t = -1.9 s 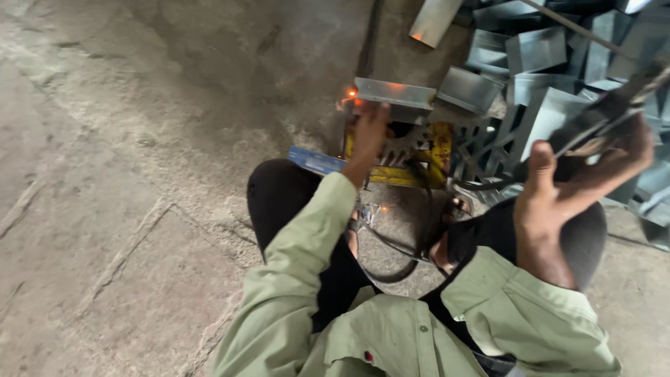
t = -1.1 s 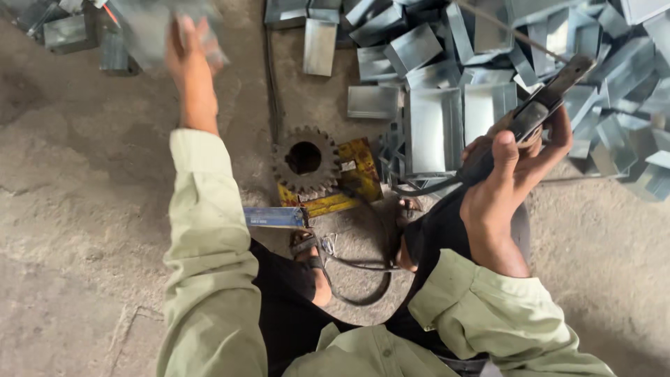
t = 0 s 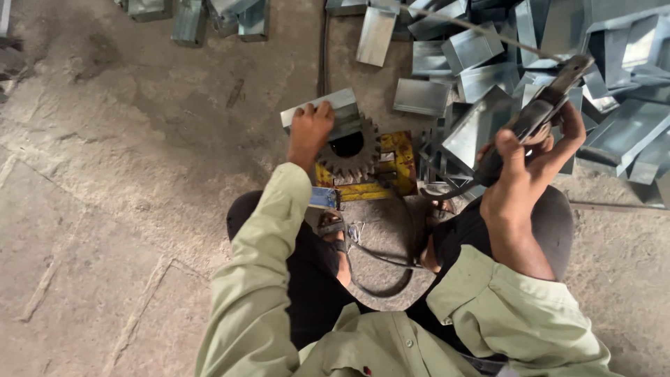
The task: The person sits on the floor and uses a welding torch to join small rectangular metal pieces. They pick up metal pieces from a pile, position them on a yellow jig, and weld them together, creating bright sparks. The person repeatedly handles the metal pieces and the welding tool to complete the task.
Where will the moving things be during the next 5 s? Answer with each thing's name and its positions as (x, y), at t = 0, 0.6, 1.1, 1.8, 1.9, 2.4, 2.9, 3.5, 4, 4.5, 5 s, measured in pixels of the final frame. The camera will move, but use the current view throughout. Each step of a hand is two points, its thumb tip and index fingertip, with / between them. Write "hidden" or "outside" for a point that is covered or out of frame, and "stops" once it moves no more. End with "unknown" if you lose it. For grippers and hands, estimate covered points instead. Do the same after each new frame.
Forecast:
welding electrode holder with rod: (537, 113) (452, 147) (452, 138) (452, 132) (451, 133) (449, 129) (446, 127) (421, 139) (375, 159) (380, 154) (373, 155)
rectangular sheet-metal box: (322, 115) (317, 100) (315, 99) (315, 96) (315, 98) (312, 100) (312, 100) (320, 106) (328, 105) (331, 103) (333, 100)
left hand: (324, 115)/(324, 109) (329, 125)/(330, 113) (331, 137)/(331, 134) (332, 141)/(333, 135) (331, 142)/(332, 137) (329, 137)/(330, 134) (331, 128)/(322, 118) (344, 137)/(343, 139) (353, 142)/(352, 138) (356, 138)/(354, 139) (358, 138)/(357, 136)
right hand: (503, 133)/(560, 109) (428, 180)/(456, 151) (435, 176)/(464, 138) (436, 170)/(462, 137) (436, 172)/(463, 137) (436, 167)/(465, 124) (429, 162)/(452, 123) (407, 174)/(444, 128) (367, 190)/(382, 145) (372, 187)/(391, 147) (369, 187)/(379, 142)

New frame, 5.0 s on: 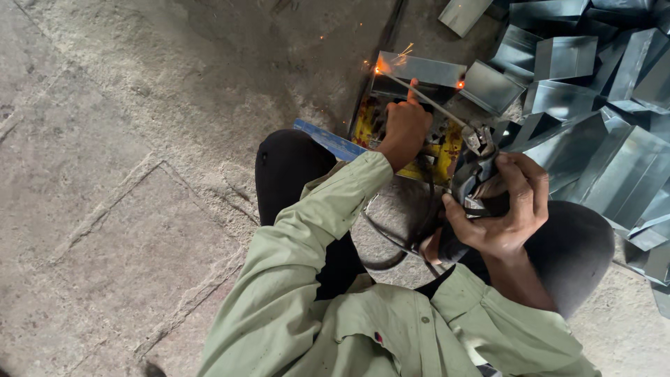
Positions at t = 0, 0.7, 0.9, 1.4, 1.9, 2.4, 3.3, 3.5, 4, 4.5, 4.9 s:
welding electrode holder with rod: (478, 165) (513, 169) (593, 173) (630, 172) (617, 173) (563, 166) (538, 155) (537, 151) (540, 147) (500, 160) (460, 156)
rectangular sheet-metal box: (419, 78) (417, 83) (420, 81) (400, 105) (398, 85) (402, 62) (413, 66) stops
left hand: (414, 125)/(413, 123) (416, 125)/(414, 119) (419, 111)/(426, 88) (404, 81)/(403, 83) (378, 85)/(397, 80) (393, 63)/(395, 35) (346, 12)/(349, 0) (347, 14)/(349, 2) (343, 17)/(344, 2) outside outside
right hand: (450, 193)/(498, 157) (478, 198)/(551, 180) (528, 202)/(629, 181) (556, 206)/(656, 188) (546, 197)/(650, 190) (512, 189)/(589, 172) (497, 182)/(564, 158) (495, 179)/(559, 154) (495, 172)/(563, 147) (462, 182)/(522, 157) (438, 183)/(485, 148)

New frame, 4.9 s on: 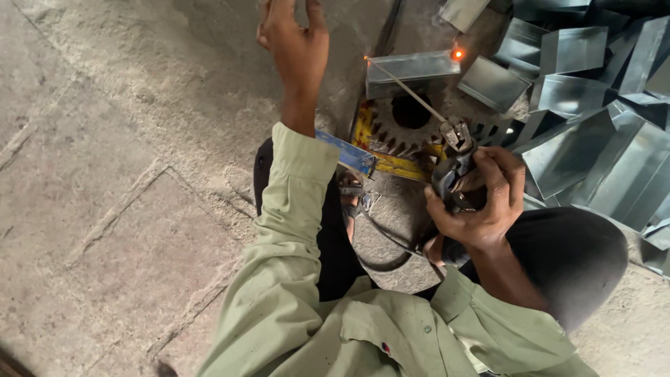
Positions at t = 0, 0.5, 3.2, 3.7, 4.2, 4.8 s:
welding electrode holder with rod: (455, 160) (458, 162) (443, 166) (448, 162) (516, 165) (630, 169)
left hand: outside (318, 1)/(313, 4) unknown
right hand: (434, 187)/(479, 153) (435, 187)/(479, 155) (429, 188)/(460, 159) (429, 190)/(452, 156) (474, 177)/(557, 181) (579, 177)/(655, 178)

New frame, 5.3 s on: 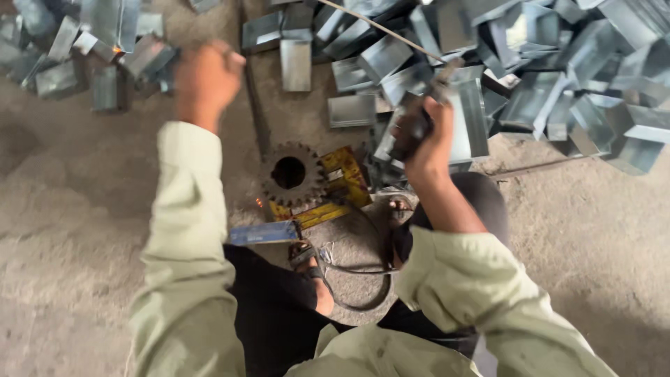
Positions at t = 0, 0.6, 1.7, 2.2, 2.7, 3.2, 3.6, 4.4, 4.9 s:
welding electrode holder with rod: (422, 113) (416, 81) (377, 84) (364, 85) (361, 93) (359, 89) (358, 88) (327, 148) (354, 112)
rectangular sheet-metal box: (461, 115) (461, 115) (277, 136) (260, 123) (260, 125) (260, 126) stops
left hand: (239, 64)/(224, 55) (408, 146)/(438, 141) (273, 145)/(274, 130) (278, 149)/(275, 141) (284, 153)/(277, 147) (287, 154)/(278, 145) (288, 154)/(278, 145) (286, 149)/(278, 143) (282, 148)/(274, 142)
right hand: (432, 105)/(429, 99) (428, 72)/(406, 77) (369, 125)/(391, 72) (367, 131)/(380, 78) (361, 133)/(372, 79) (365, 135)/(376, 84) (365, 135)/(374, 83) (345, 170)/(338, 132) (361, 149)/(366, 102)

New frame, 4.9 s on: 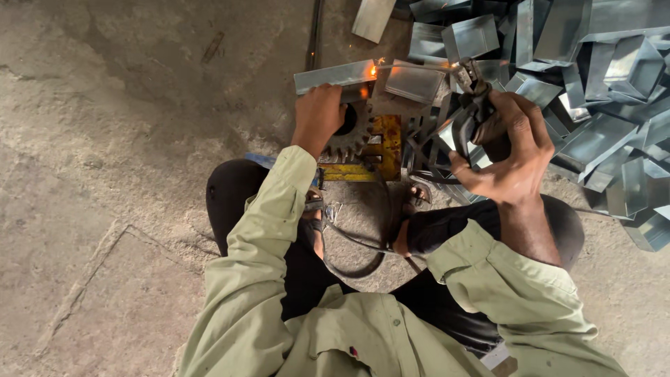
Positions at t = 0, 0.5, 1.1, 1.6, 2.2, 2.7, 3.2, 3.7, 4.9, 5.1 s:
welding electrode holder with rod: (473, 103) (473, 99) (473, 97) (498, 91) (412, 117) (407, 118) (404, 120) (514, 74) (536, 71) (511, 73)
left hand: (343, 107)/(336, 97) (326, 82)/(318, 73) (327, 81)/(316, 75) (275, 47)/(267, 42) (243, 47)/(233, 50) (249, 47)/(239, 51) (250, 44)/(245, 63) (312, 68)/(308, 66) (323, 96)/(338, 82) (325, 80)/(335, 72)
right hand: (461, 146)/(498, 96) (462, 147)/(497, 95) (461, 140)/(490, 85) (472, 143)/(523, 85) (404, 160)/(422, 109) (402, 160)/(416, 110) (397, 158)/(412, 112) (465, 121)/(546, 65) (492, 105)/(568, 64) (468, 110)/(542, 71)

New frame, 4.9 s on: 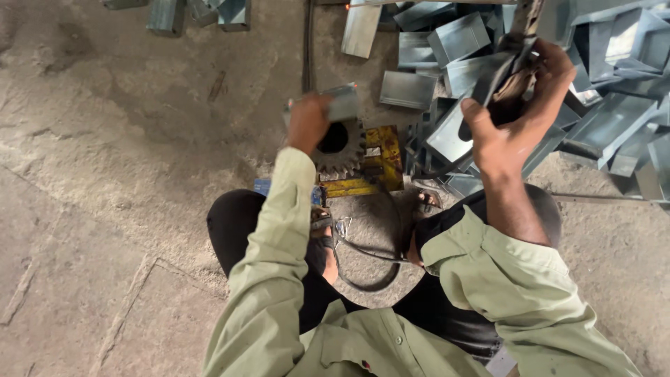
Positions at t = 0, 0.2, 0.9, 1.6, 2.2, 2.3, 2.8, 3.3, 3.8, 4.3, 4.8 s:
welding electrode holder with rod: (510, 65) (485, 71) (460, 188) (449, 191) (451, 193) (453, 193) (450, 190) (418, 174) (393, 179) stops
rectangular sheet-metal box: (323, 107) (321, 109) (330, 100) (340, 113) stops
left hand: (321, 113)/(333, 98) (322, 98)/(330, 90) (312, 114)/(312, 102) (307, 108)/(308, 96) (301, 105)/(301, 95) (301, 105)/(301, 93) (300, 102)/(299, 90) (259, 90)/(256, 82) (240, 88)/(233, 80) (240, 91)/(234, 83) (245, 85)/(236, 77)
right hand: (472, 103)/(542, 54) (450, 111)/(516, 64) (429, 193)/(467, 170) (421, 203)/(449, 181) (425, 205)/(458, 178) (424, 204)/(457, 178) (426, 202)/(456, 177) (398, 190)/(428, 154) (375, 196)/(393, 162) (377, 197)/(397, 154) (379, 194)/(395, 160)

